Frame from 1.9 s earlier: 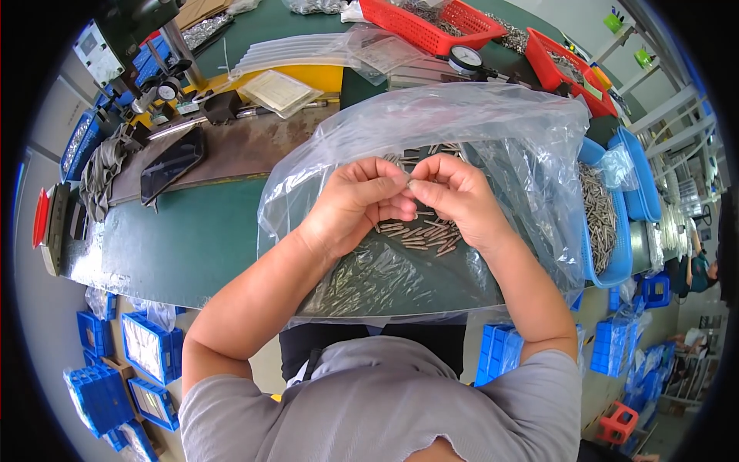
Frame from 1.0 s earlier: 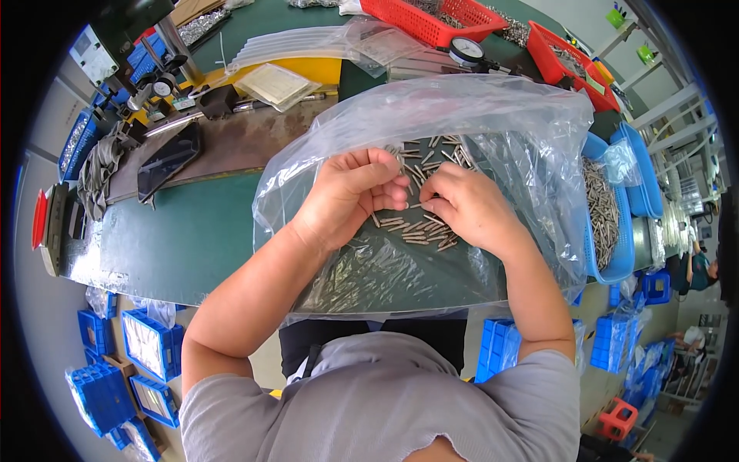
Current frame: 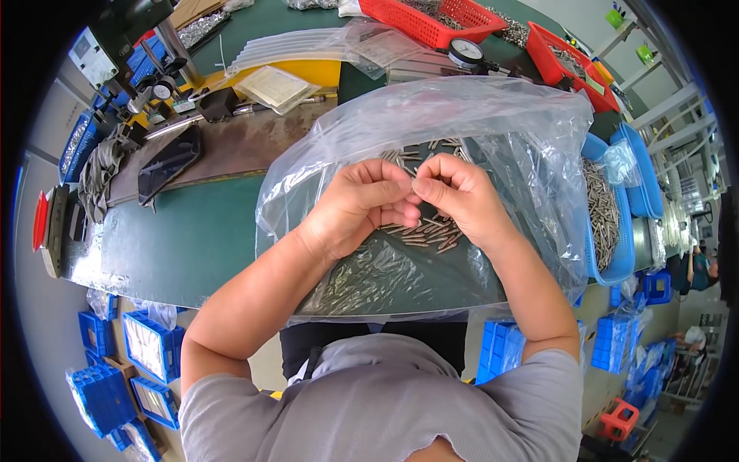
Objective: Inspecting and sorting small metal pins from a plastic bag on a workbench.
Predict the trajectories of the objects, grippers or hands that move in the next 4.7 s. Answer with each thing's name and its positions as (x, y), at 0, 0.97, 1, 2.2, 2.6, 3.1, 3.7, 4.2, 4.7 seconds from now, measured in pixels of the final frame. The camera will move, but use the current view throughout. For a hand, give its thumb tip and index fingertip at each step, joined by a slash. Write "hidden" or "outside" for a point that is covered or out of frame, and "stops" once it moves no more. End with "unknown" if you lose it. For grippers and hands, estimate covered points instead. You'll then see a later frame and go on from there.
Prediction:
small metal pin: hidden (398, 213) (398, 213) (398, 213) (401, 202) (404, 189) (412, 181) hidden hidden
handful of metal pins: hidden hidden hidden (460, 172) (455, 173) (450, 173) (443, 174) (470, 162) (470, 168)
left hand: (405, 182)/(408, 184) (375, 151)/(385, 153) (376, 151)/(385, 153) (386, 161)/(392, 163) (380, 155)/(388, 156) (384, 160)/(390, 164) (397, 174)/(403, 174) (391, 163)/(395, 168) (388, 163)/(391, 166)
right hand: (416, 185)/(422, 188) (410, 205)/(413, 200) (411, 203)/(415, 198) (453, 154)/(445, 158) (402, 213)/(404, 201) (412, 195)/(413, 188) (422, 180)/(420, 179) (473, 144)/(463, 152) (445, 229)/(443, 216)

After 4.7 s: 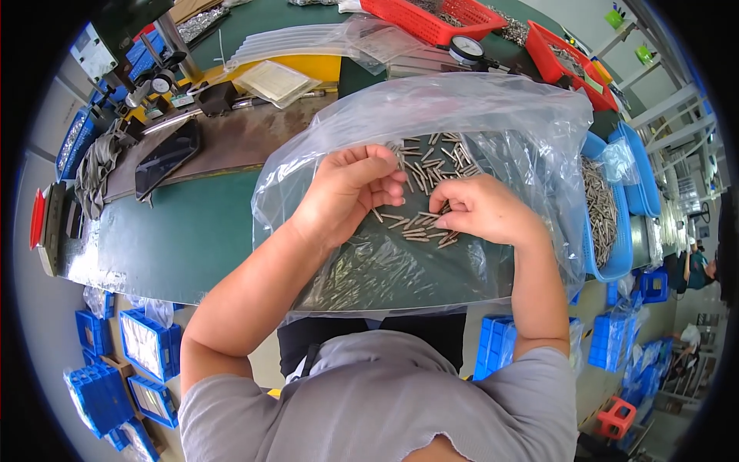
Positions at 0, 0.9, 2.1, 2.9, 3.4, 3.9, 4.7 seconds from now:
small metal pin: (428, 215) (421, 176) hidden hidden hidden hidden hidden
small metal pin: hidden hidden hidden (400, 208) (404, 195) (419, 174) (418, 181)
handful of metal pins: (471, 163) (472, 173) (455, 175) hidden hidden hidden hidden
left hand: (389, 157)/(392, 161) (401, 172)/(406, 174) (383, 150)/(389, 156) (379, 148)/(387, 151) (382, 151)/(389, 155) (395, 165)/(399, 168) (404, 177)/(405, 178)
right hand: (445, 224)/(442, 211) (437, 175)/(437, 175) (456, 150)/(448, 159) (420, 212)/(420, 202) (415, 198)/(413, 190) (437, 173)/(439, 175) (431, 178)/(431, 179)

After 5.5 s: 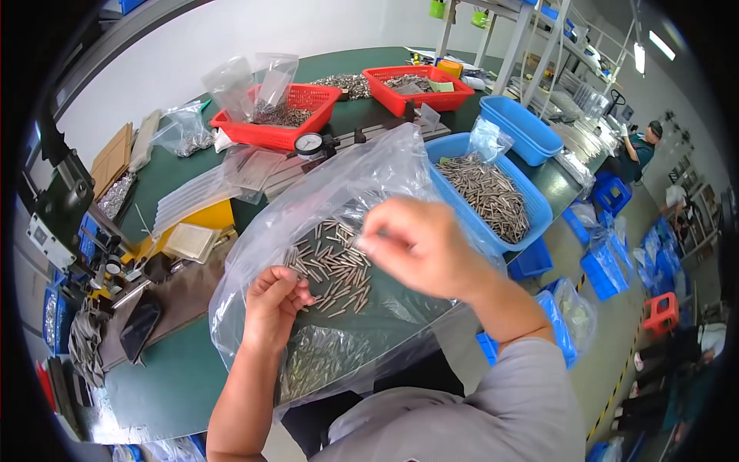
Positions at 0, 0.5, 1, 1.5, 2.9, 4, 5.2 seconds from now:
small metal pin: hidden hidden hidden hidden (295, 271) (297, 254) hidden
left hand: (289, 276)/(291, 276) (280, 272)/(283, 271) (248, 262)/(257, 259) (243, 261)/(253, 260) (286, 272)/(292, 271) (274, 266)/(279, 265) (246, 260)/(256, 258)
right hand: (366, 240)/(377, 232) (482, 162)/(477, 153) (312, 308)/(305, 299) (313, 299)/(308, 291) (300, 267)/(300, 267) (304, 251)/(305, 249) (295, 275)/(292, 278)

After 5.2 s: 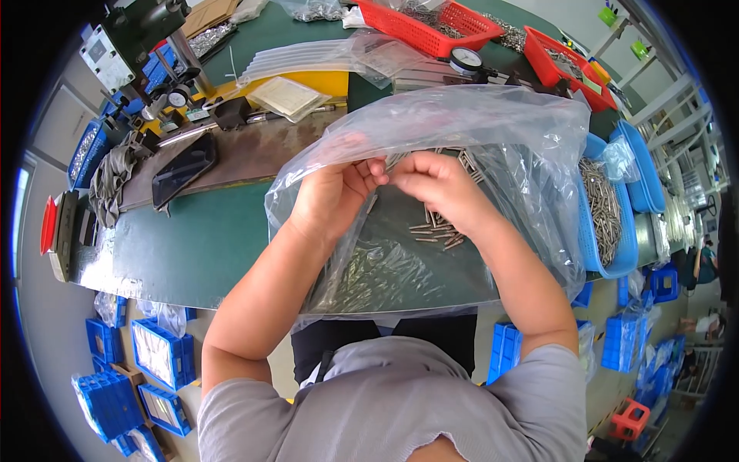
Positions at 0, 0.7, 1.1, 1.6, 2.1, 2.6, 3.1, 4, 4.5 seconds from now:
small metal pin: (390, 171) (426, 155) (412, 173) hidden hidden hidden hidden hidden hidden
small metal pin: hidden hidden hidden hidden (427, 200) (420, 183) (414, 185) hidden hidden
left hand: (357, 136)/(371, 140) (384, 155)/(390, 157) (397, 167)/(402, 170) (392, 162)/(399, 167) (386, 159)/(393, 163) (391, 164)/(396, 168) (403, 176)/(406, 178) (386, 155)/(395, 159) (388, 158)/(396, 162)
right hand: (402, 179)/(396, 181) (430, 160)/(434, 161) (423, 176)/(429, 178) (444, 148)/(440, 158) (444, 204)/(445, 195) (436, 185)/(438, 181) (424, 189)/(429, 187) (460, 140)/(445, 149) (410, 211)/(417, 205)

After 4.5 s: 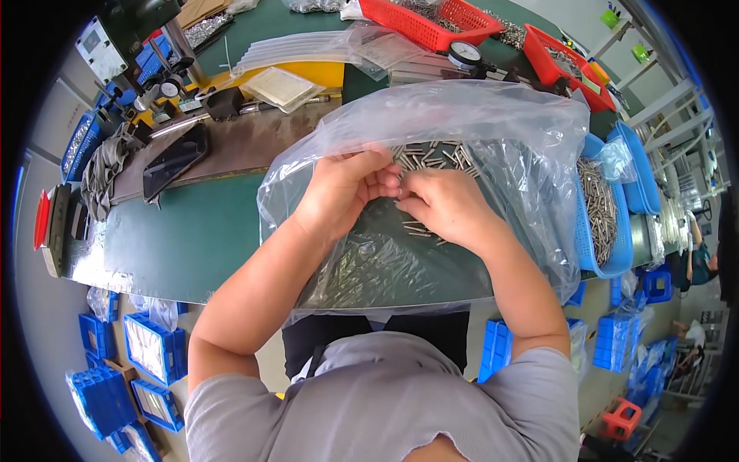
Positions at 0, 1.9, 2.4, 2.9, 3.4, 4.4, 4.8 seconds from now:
small metal pin: (397, 201) (403, 168) hidden hidden hidden hidden hidden
small metal pin: hidden hidden (397, 176) (419, 163) (408, 160) hidden hidden
handful of metal pins: hidden (443, 171) hidden hidden hidden (591, 206) hidden
left hand: (382, 150)/(391, 154) (394, 163)/(401, 166) (376, 147)/(383, 150) (382, 151)/(389, 154) (386, 155)/(393, 159) unknown
right hand: (405, 205)/(412, 199) (410, 172)/(415, 173) (405, 180)/(409, 178) (427, 156)/(421, 156) (427, 155)/(423, 152) (564, 175)/(567, 170) (614, 179)/(613, 173)

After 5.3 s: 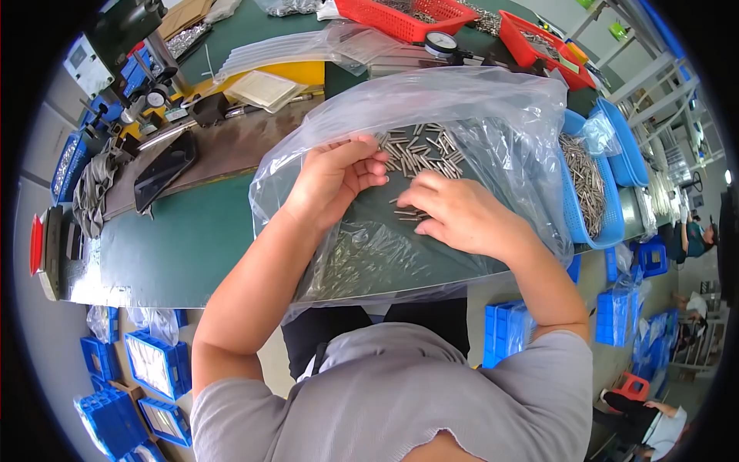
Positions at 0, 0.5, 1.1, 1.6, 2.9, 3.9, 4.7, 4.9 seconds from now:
small metal pin: hidden (383, 190) (392, 151) (387, 166) hidden hidden hidden hidden
small metal pin: hidden hidden hidden hidden (395, 185) (392, 161) hidden hidden
left hand: (368, 140)/(375, 143) (364, 137)/(373, 140) (373, 148)/(380, 150) (381, 157)/(388, 161) (360, 141)/(367, 142) (381, 158)/(388, 161) (342, 130)/(355, 128) (349, 133)/(359, 132)
right hand: (425, 227)/(413, 206) (400, 193)/(395, 178) (412, 150)/(412, 146) (394, 166)/(397, 164) (410, 185)/(412, 178) (396, 163)/(401, 163) (387, 175)/(386, 166) (391, 179)/(391, 172)

